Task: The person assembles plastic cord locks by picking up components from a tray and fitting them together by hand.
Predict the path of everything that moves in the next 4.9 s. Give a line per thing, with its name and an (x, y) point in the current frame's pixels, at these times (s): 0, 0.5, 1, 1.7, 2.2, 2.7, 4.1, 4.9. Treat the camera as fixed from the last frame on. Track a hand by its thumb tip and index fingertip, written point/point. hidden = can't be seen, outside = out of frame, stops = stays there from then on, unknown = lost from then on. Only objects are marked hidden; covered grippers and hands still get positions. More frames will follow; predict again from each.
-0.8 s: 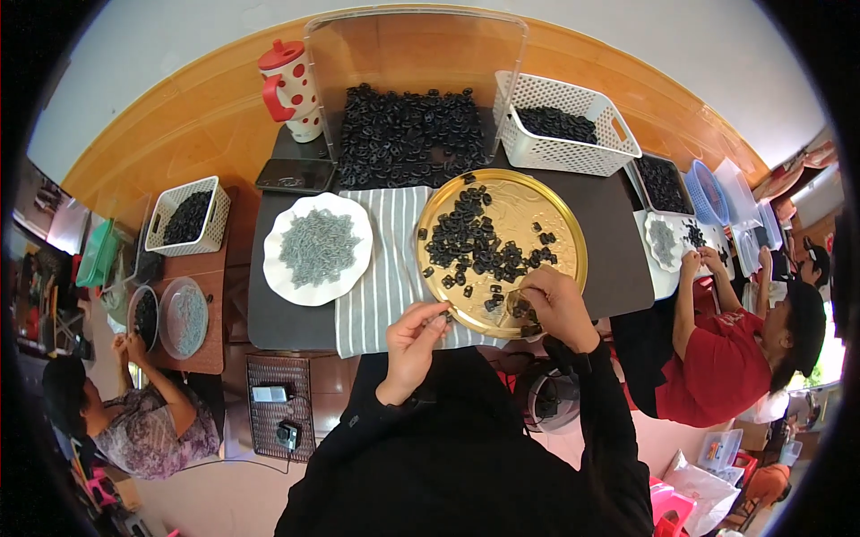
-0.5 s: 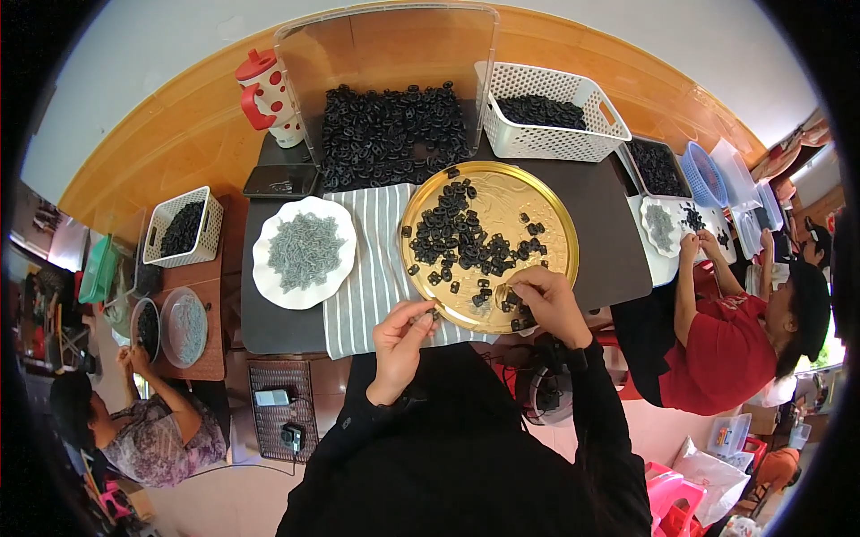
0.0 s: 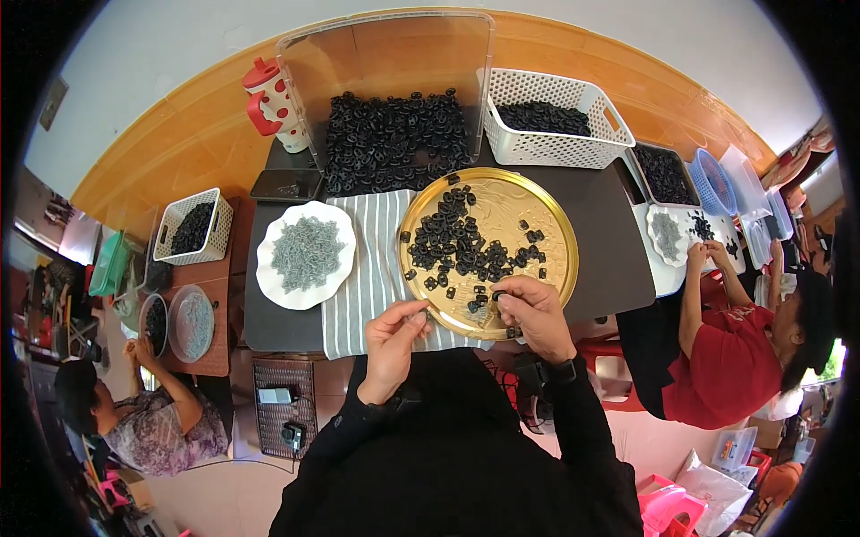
black plastic cord lock body: (499, 295) (474, 307) (458, 312) (456, 317) (450, 319) (450, 321) (445, 326) (445, 330)
small cord lock plunger with spring: (426, 313) (439, 314) (446, 315) (447, 321) hidden hidden hidden hidden
left hand: (422, 317)/(427, 303) (433, 316)/(440, 302) (438, 322)/(444, 306) (441, 326)/(443, 314) (442, 327)/(442, 314) (442, 326)/(442, 314) (437, 333)/(440, 313) (438, 336)/(443, 319)
right hand: (503, 301)/(495, 289) (486, 304)/(476, 293) (465, 310)/(459, 297) (462, 315)/(455, 305) (458, 318)/(456, 309) (457, 318)/(455, 313) (446, 338)/(448, 315) (446, 340)/(460, 340)

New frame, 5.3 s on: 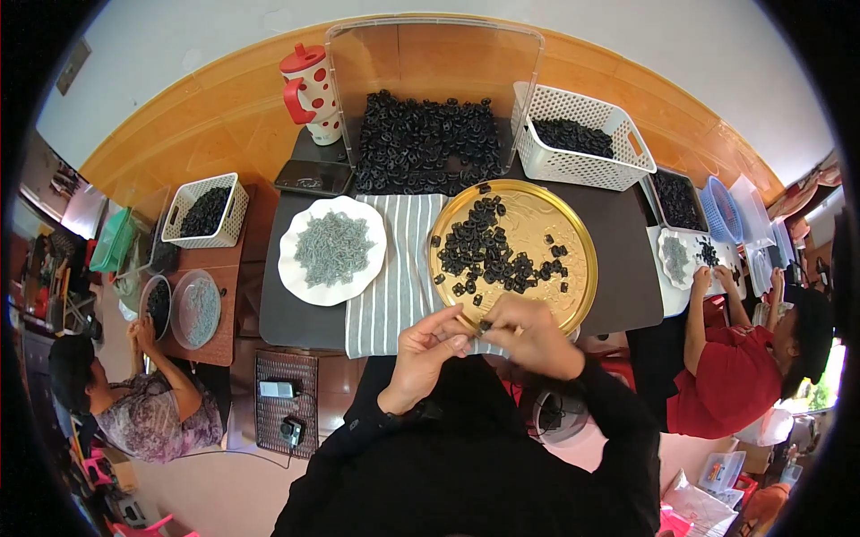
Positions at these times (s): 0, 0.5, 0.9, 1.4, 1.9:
small black plastic cord lock piece: hidden hidden (490, 258) (476, 343) (433, 315)
left hand: (459, 335)/(463, 314) (441, 328)/(444, 310) (444, 331)/(450, 316) (472, 347)/(478, 330) (433, 320)/(434, 307)
right hand: (495, 327)/(505, 325) (546, 203)/(543, 199) (495, 264)/(499, 253) (481, 353)/(481, 346) (483, 304)/(489, 298)

